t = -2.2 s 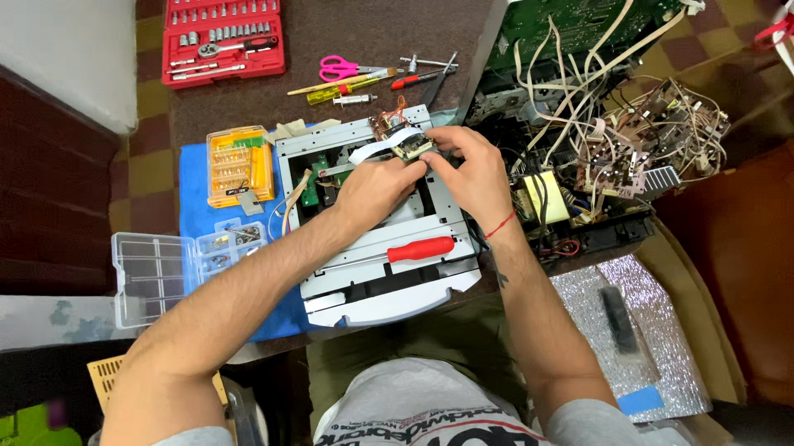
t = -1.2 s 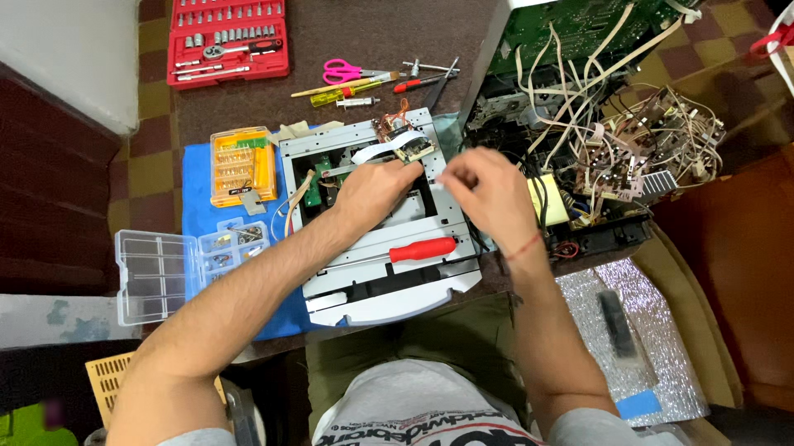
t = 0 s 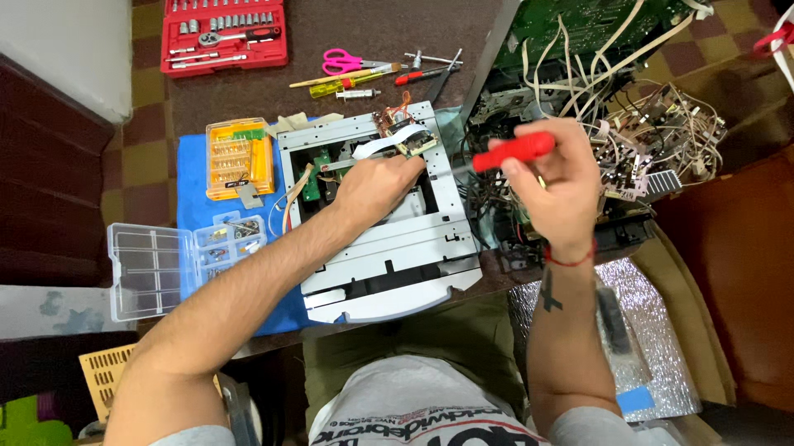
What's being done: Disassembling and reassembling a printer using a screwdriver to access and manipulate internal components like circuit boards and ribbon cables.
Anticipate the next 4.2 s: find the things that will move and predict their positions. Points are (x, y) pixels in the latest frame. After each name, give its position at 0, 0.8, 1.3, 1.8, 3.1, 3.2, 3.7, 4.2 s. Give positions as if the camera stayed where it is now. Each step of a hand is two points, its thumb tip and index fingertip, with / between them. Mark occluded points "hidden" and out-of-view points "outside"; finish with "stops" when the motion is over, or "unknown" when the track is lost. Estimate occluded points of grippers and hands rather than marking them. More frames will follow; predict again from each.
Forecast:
red-handled screwdriver: (491, 159) (481, 167) (472, 183) (476, 190) (473, 192) (468, 197) (465, 173) (450, 153)
right hand: (507, 163)/(523, 135) (491, 170)/(508, 148) (470, 190)/(486, 175) (477, 196)/(493, 185) (471, 200)/(489, 186) (462, 206)/(480, 195) (462, 179)/(477, 158) (446, 156)/(453, 116)

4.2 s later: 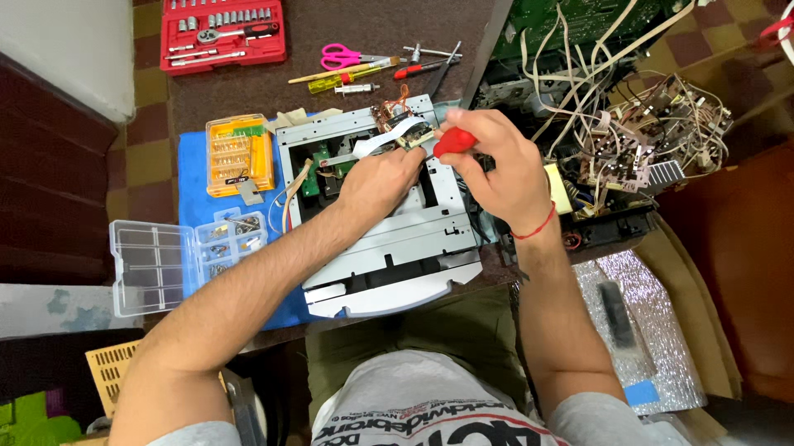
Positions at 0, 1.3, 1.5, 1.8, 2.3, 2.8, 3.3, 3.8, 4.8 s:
red-handled screwdriver: (448, 145) (445, 133) (445, 132) (446, 133) (435, 117) (431, 112) stops
right hand: (443, 148)/(449, 107) (442, 139)/(451, 94) (443, 139)/(453, 92) (444, 139)/(456, 93) (444, 120)/(434, 74) (439, 106)/(434, 66) (419, 115)/(424, 72) (427, 116)/(437, 76) (430, 115)/(433, 69)

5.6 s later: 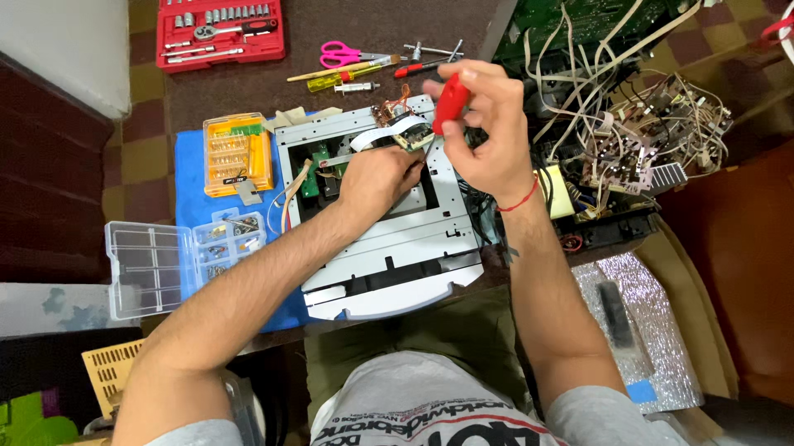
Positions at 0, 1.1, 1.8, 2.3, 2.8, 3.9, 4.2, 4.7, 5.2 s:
red-handled screwdriver: (445, 114) (434, 108) (439, 105) (435, 105) (432, 106) (428, 105) (431, 106) stops
left hand: (419, 166)/(415, 166) (417, 167)/(408, 169) (414, 168)/(409, 167) (415, 168)/(414, 165) (419, 168)/(410, 167) (418, 168)/(412, 167) (416, 168)/(410, 170) (417, 166)/(402, 172) (419, 167)/(398, 175)
right hand: (452, 118)/(463, 81) (428, 123)/(439, 74) (421, 123)/(446, 70) (434, 112)/(441, 73) (408, 126)/(435, 70) (429, 110)/(434, 76) (415, 122)/(439, 81) (407, 126)/(434, 87) (411, 123)/(439, 92)

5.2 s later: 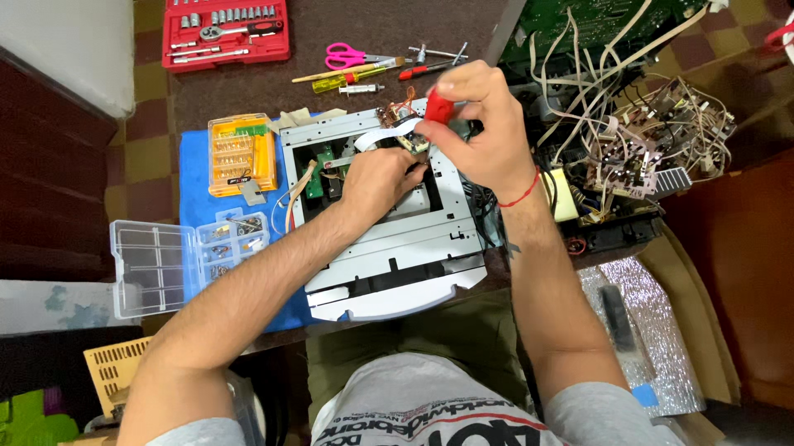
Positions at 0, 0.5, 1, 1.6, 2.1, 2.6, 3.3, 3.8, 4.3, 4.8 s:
red-handled screwdriver: (437, 113) (438, 110) (443, 108) (444, 111) (445, 119) (477, 119) (481, 131) (476, 130) (463, 154) (402, 208)
left hand: (423, 169)/(402, 176) (424, 168)/(406, 174) (422, 169)/(410, 174) (418, 170)/(412, 172) (426, 171)/(409, 169) (425, 170)/(418, 165) (407, 167)/(411, 168) (397, 176)/(400, 174) (367, 155)/(371, 145) (357, 151)/(357, 137)
right hand: (418, 125)/(447, 94) (439, 114)/(445, 86) (445, 112)/(456, 90) (438, 117)/(449, 83) (423, 130)/(450, 88) (467, 111)/(497, 83) (469, 124)/(492, 98) (466, 120)/(491, 99) (472, 139)/(507, 123) (401, 216)/(425, 221)

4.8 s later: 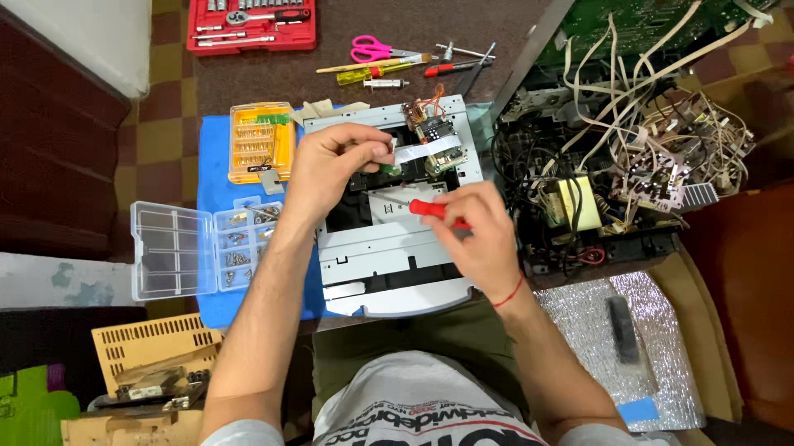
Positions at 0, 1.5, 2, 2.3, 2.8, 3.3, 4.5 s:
red-handled screwdriver: (427, 208) (417, 204) (406, 223) (407, 207) stops
small metal clip: (388, 152) (372, 149) (375, 159) (387, 168) (385, 162) (389, 160) (391, 162)
left hand: (385, 148)/(386, 134) (363, 141)/(347, 138) (372, 154)/(359, 148) (387, 163)/(374, 157) (389, 166)/(377, 157) (386, 168)/(392, 155) (391, 174)/(387, 161)
right hand: (426, 216)/(451, 223) (428, 216)/(419, 217) (387, 232)/(389, 211) (398, 169)/(392, 167) (394, 164)/(392, 162) (400, 157)/(397, 154) (400, 159)/(395, 152)

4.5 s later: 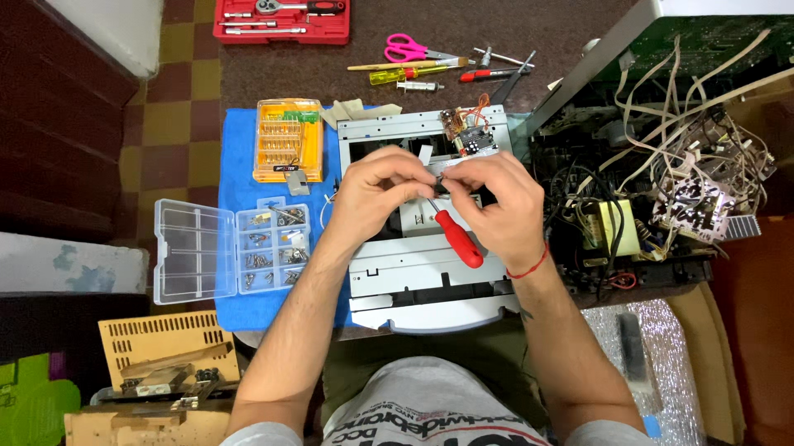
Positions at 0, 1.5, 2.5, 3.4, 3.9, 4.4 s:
red-handled screwdriver: (449, 225) (451, 236) (507, 152) (470, 179) (494, 180) (471, 184)
small metal clip: (438, 178) (408, 159) (399, 152) (378, 150) (375, 158) (383, 157)
left hand: (436, 189)/(433, 176) (406, 151)/(406, 136) (390, 141)/(396, 132) (372, 137)/(375, 127) (368, 153)/(366, 146) (379, 154)/(377, 146)
right hand: (448, 175)/(445, 170) (445, 278)/(444, 238) (537, 163)/(546, 143) (494, 174)/(495, 163) (526, 174)/(526, 163) (494, 185)/(498, 172)

